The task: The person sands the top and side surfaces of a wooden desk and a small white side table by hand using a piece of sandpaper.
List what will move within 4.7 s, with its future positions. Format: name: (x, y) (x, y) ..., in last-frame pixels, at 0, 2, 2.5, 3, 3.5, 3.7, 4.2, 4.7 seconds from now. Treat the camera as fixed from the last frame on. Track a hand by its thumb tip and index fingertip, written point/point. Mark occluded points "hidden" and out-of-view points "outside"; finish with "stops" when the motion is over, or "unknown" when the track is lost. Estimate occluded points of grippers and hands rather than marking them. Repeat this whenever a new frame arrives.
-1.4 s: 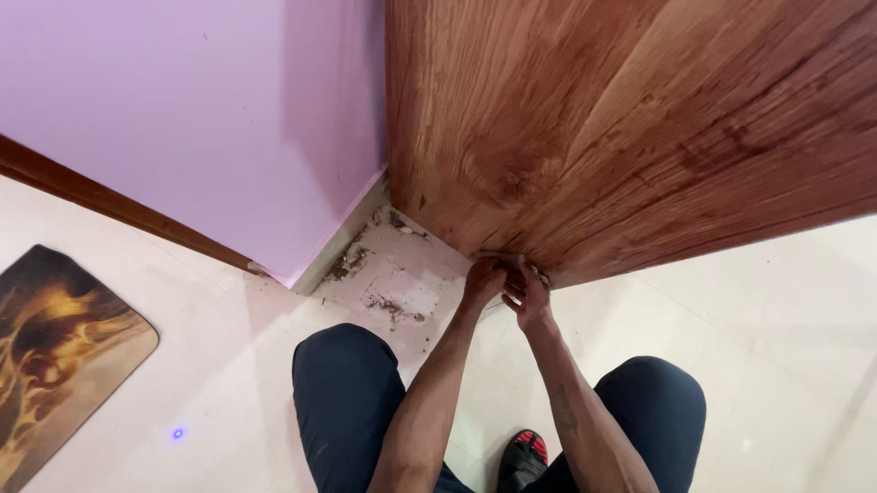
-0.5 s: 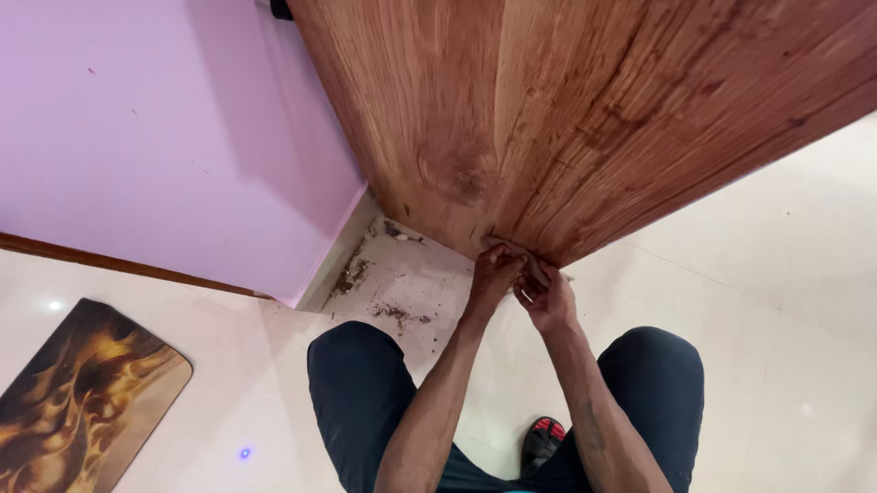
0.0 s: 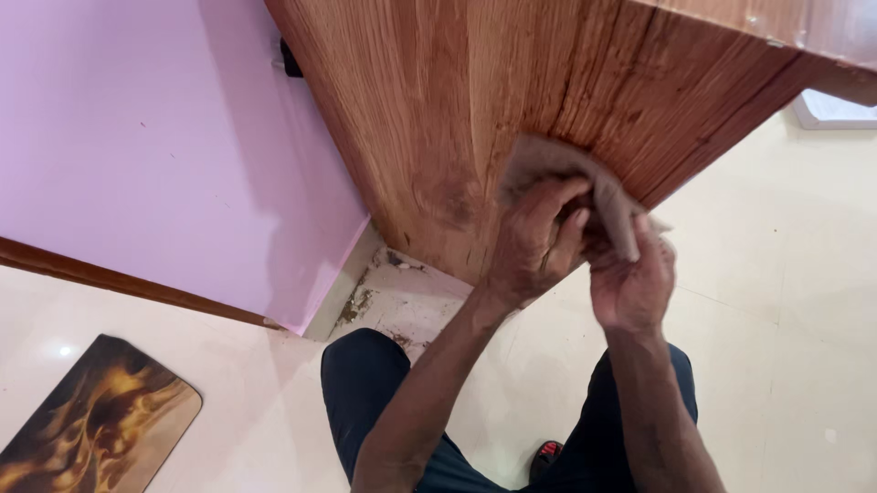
brown-grey sandpaper sheet: (575, 175) hidden hidden outside outside outside outside outside
right hand: (652, 219)/(610, 208) outside unknown

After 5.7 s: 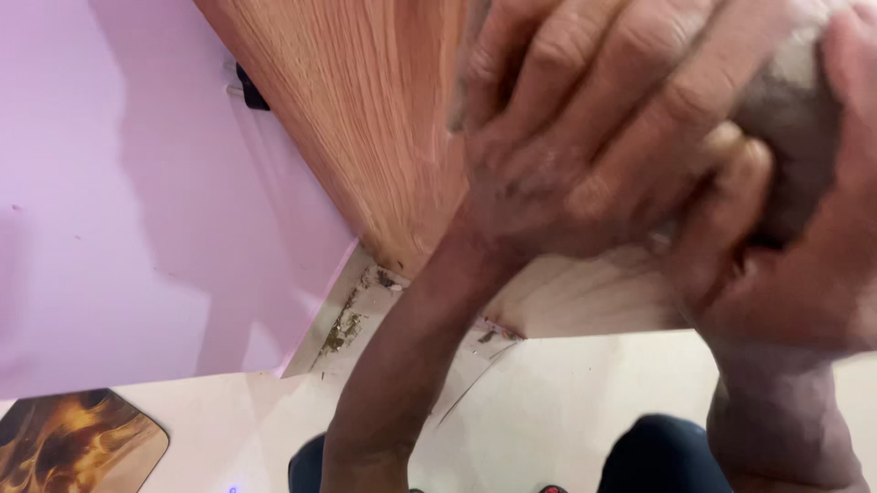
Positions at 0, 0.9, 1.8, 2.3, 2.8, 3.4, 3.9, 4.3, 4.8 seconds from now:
brown-grey sandpaper sheet: (781, 116) outside hidden outside outside outside outside outside outside
left hand: (729, 129)/(742, 37) outside unknown

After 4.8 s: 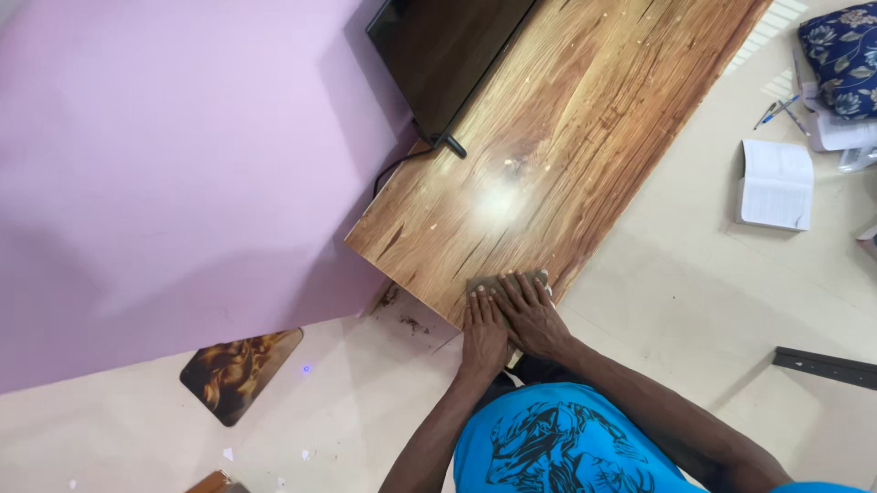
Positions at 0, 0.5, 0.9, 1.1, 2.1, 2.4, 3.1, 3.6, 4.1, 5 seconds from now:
brown-grey sandpaper sheet: (504, 290) (515, 260) (537, 182) (544, 165) (544, 122) (539, 62) (647, 92) (628, 17) outside outside
left hand: (511, 335)/(490, 295) (508, 292)/(504, 261) (538, 217)/(526, 191) (548, 200)/(534, 173) (550, 163)/(538, 143) (540, 100)/(535, 80) (647, 129)/(633, 100) (626, 59)/(616, 26) (610, 2)/outside (723, 29)/(712, 4)
right hand: (503, 326)/(495, 289) (518, 294)/(506, 258) (546, 212)/(530, 179) (557, 195)/(540, 160) (565, 150)/(545, 122) (559, 83)/(540, 55) (656, 118)/(645, 86) (638, 48)/(625, 16) outside (746, 2)/outside

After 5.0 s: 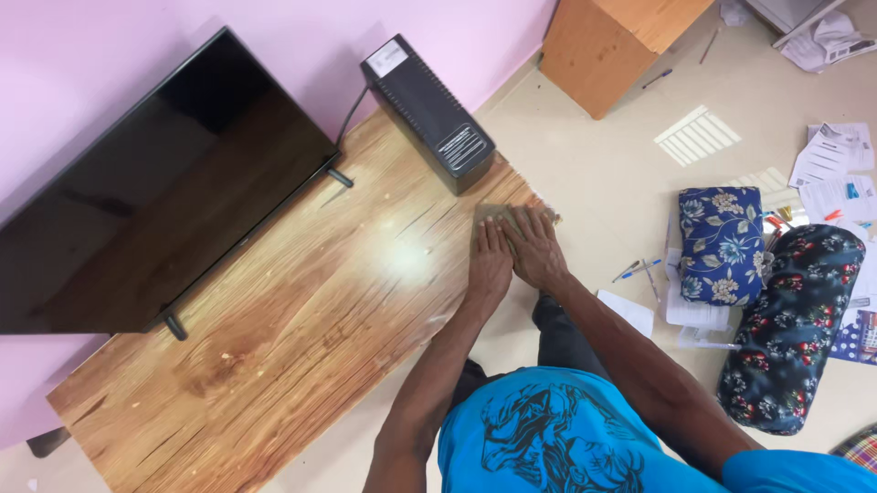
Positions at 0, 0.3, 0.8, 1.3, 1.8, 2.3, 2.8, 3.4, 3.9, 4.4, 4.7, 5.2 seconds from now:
brown-grey sandpaper sheet: (507, 222) (508, 195) (507, 184) (536, 173) (532, 158) (531, 167) (496, 169) (452, 111) (463, 142) (496, 162) (448, 110) (427, 95)
left hand: (502, 253)/(496, 225) (520, 230)/(513, 200) (539, 203)/(527, 177) (550, 172)/(548, 143) (577, 154)/(537, 153) (542, 179)/(514, 170) (531, 168)/(504, 163) (531, 174)/(508, 168) (529, 168)/(502, 165) (531, 154)/(502, 156) (514, 166)/(497, 161) (509, 156)/(492, 160)
right hand: (507, 248)/(502, 219) (526, 222)/(516, 188) (537, 206)/(521, 184) (537, 184)/(523, 189) (534, 179)/(515, 170) (530, 158)/(516, 166) (497, 158)/(480, 163) (451, 105)/(442, 108) (460, 135)/(461, 140) (493, 162)/(491, 163) (448, 109)/(439, 104) (440, 107)/(422, 88)

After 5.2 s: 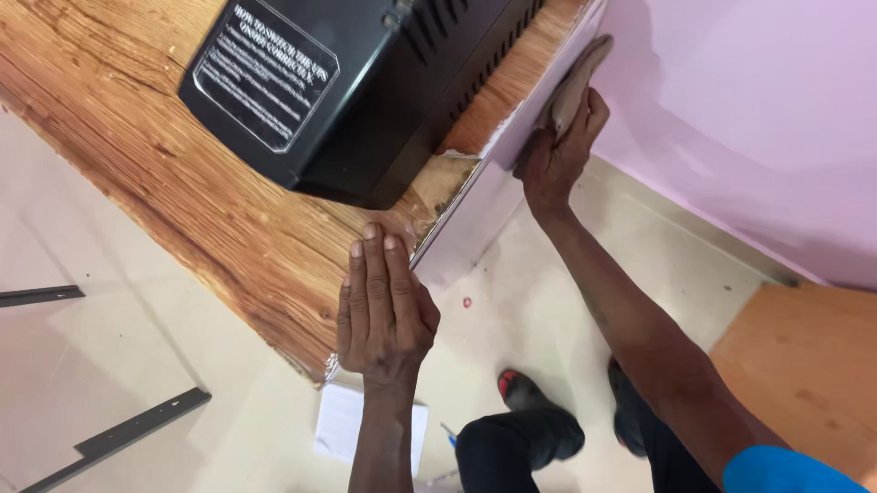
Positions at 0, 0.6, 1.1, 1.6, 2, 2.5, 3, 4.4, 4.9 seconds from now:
brown-grey sandpaper sheet: (570, 96) (451, 256) (469, 278) (466, 303) (463, 232) (487, 251) (568, 83) (559, 147) (539, 164)
left hand: (398, 268)/(386, 233) (403, 330)/(373, 294) (456, 349)/(426, 296) (422, 296)/(400, 288) (437, 304)/(395, 286) (420, 296)/(390, 297) (420, 294)/(389, 288) (426, 231)/(364, 233) (430, 226)/(369, 225)
right hand: (555, 133)/(580, 80) (420, 273)/(417, 276) (384, 345)/(395, 319) (462, 330)/(451, 329) (423, 297)/(426, 298) (484, 272)/(476, 271) (532, 122)/(551, 110) (551, 152)/(565, 134) (530, 170)/(549, 156)

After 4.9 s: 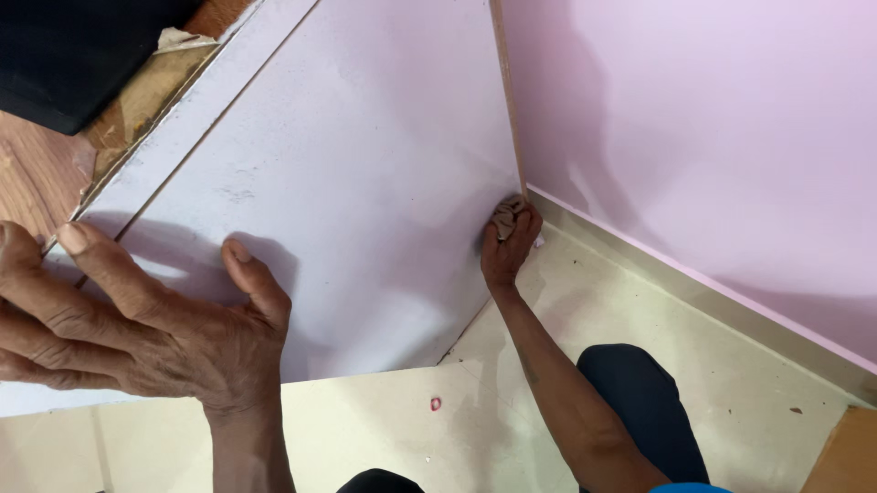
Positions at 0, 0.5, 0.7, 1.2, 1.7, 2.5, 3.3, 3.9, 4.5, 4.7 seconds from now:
brown-grey sandpaper sheet: (506, 219) (522, 243) (488, 239) (463, 303) (443, 252) (421, 340) (420, 329) (392, 348) (352, 375) (336, 386)
left hand: (231, 256)/(95, 242) (228, 264)/(82, 254) (234, 265)/(90, 252) (215, 254)/(68, 247) (225, 258)/(81, 257) (226, 250)/(91, 232) (188, 269)/(53, 246) (191, 277)/(108, 251) (189, 284)/(95, 257) (164, 279)/(45, 257)
right hand: (496, 226)/(517, 209) (511, 250)/(523, 237) (485, 240)/(504, 227) (478, 268)/(485, 269) (438, 249)/(442, 238) (445, 301)/(436, 304) (429, 296)/(429, 283) (334, 392)/(328, 385) (385, 403)/(373, 392) (311, 352)/(292, 341)

